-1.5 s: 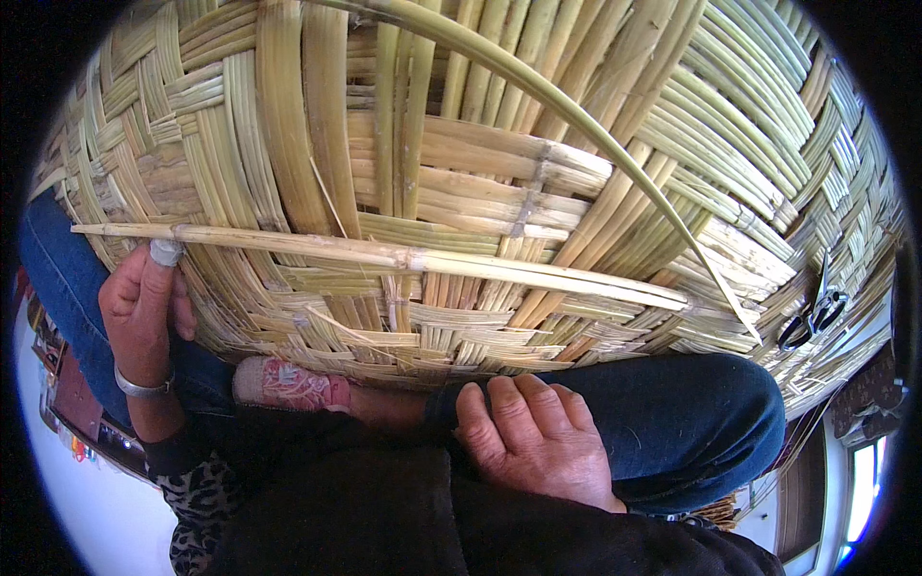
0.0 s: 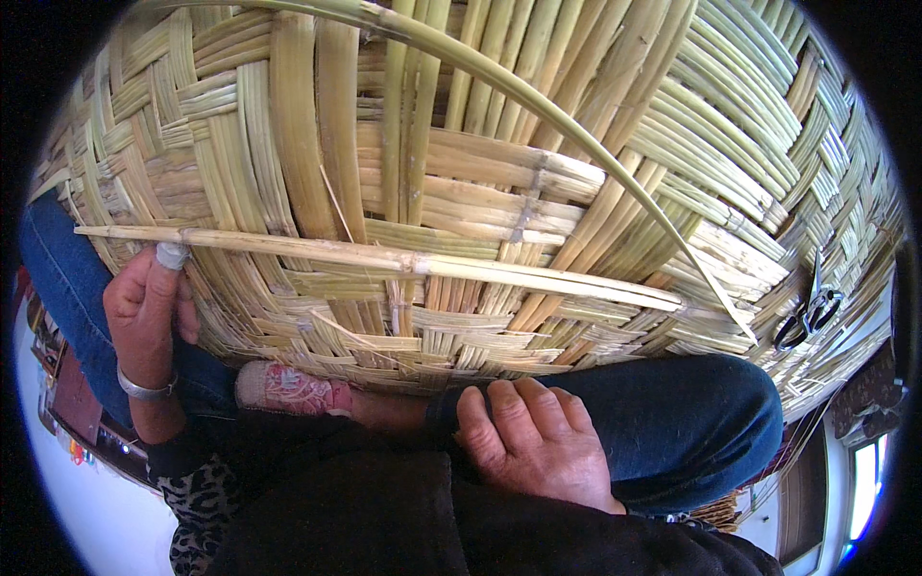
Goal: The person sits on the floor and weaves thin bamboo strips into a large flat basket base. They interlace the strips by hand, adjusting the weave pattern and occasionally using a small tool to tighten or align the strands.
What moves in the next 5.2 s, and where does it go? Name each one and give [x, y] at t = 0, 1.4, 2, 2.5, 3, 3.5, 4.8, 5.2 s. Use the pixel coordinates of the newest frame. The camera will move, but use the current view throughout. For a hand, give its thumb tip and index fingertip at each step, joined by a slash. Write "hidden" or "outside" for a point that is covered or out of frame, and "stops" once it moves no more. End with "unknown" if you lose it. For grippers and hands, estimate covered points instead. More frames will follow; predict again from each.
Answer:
left hand: [166, 247]/[176, 286] [234, 181]/[238, 215] [237, 215]/[228, 202] [243, 193]/[240, 185] [244, 182]/[240, 173] stops
right hand: [474, 430]/[469, 394] [466, 375]/[487, 342] [497, 316]/[518, 287] [502, 312]/[526, 279] [501, 315]/[527, 289] [499, 316]/[523, 290] [494, 303]/[518, 275] [494, 309]/[518, 279]

